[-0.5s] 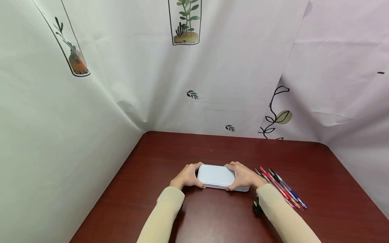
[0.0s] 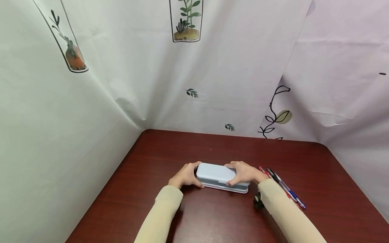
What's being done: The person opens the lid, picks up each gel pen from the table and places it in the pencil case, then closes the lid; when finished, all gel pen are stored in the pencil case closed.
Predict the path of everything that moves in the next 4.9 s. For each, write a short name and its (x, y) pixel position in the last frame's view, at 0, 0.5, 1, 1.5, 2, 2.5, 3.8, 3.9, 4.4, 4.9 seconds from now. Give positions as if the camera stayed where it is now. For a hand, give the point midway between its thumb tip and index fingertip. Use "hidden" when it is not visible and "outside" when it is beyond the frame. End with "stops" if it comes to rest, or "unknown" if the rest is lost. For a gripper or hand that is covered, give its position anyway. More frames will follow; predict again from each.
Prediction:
right hand: (223, 178) (227, 170) (243, 158) (245, 153) (246, 154) (259, 159) (290, 189) (289, 190) (290, 189) (288, 185)

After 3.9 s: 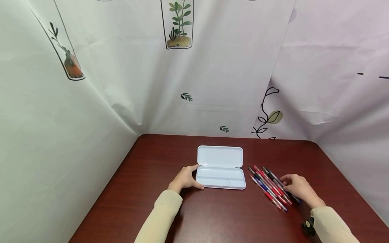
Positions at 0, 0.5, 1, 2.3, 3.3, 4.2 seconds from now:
blue gel pen: (286, 188) (286, 185) (283, 180) (248, 172) (225, 175) (222, 175)
right hand: (282, 186) (283, 185) (281, 181) (246, 174) (223, 177) (223, 175)

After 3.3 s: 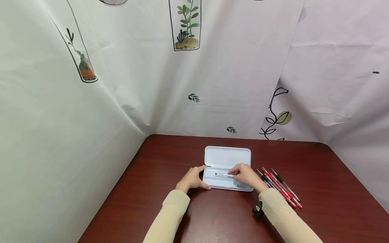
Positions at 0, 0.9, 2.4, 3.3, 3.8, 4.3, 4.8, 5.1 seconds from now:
black gel pen: (286, 185) (286, 185) (286, 185) (286, 185) (286, 185) (284, 183) (284, 180) (279, 177)
right hand: (229, 178) (229, 176) (253, 171) (277, 177) (283, 184) (283, 185) (283, 182) (278, 179)

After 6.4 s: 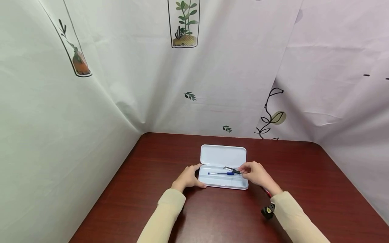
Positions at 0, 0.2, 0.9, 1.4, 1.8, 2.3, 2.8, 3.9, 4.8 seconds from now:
black gel pen: (241, 173) (235, 172) (227, 176) stops
right hand: (240, 176) (234, 175) (225, 176) (228, 173) (234, 173) (242, 172) (253, 171) (273, 181) (277, 184)

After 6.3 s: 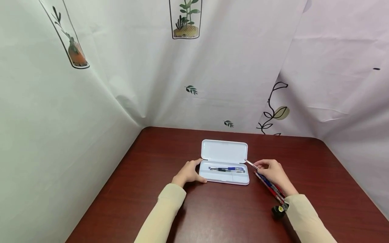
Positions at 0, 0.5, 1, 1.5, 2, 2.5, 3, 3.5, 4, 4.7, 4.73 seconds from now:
red gel pen: (261, 170) (247, 167) (235, 167) (228, 170) stops
right hand: (256, 170) (242, 168) (230, 170) (223, 172) (224, 170) (229, 168) (236, 168) (243, 169) (255, 170) (268, 174) (268, 174)

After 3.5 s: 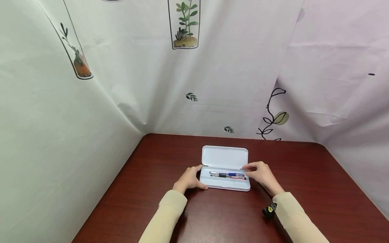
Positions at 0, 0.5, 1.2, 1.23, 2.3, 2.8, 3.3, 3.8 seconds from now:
red gel pen: (274, 183) (274, 183) (274, 183) (274, 183) (274, 183) (274, 183) (271, 177) (253, 172)
right hand: (244, 174) (255, 175) (268, 179) (269, 179) (272, 185) (272, 184) (270, 179) (251, 174)

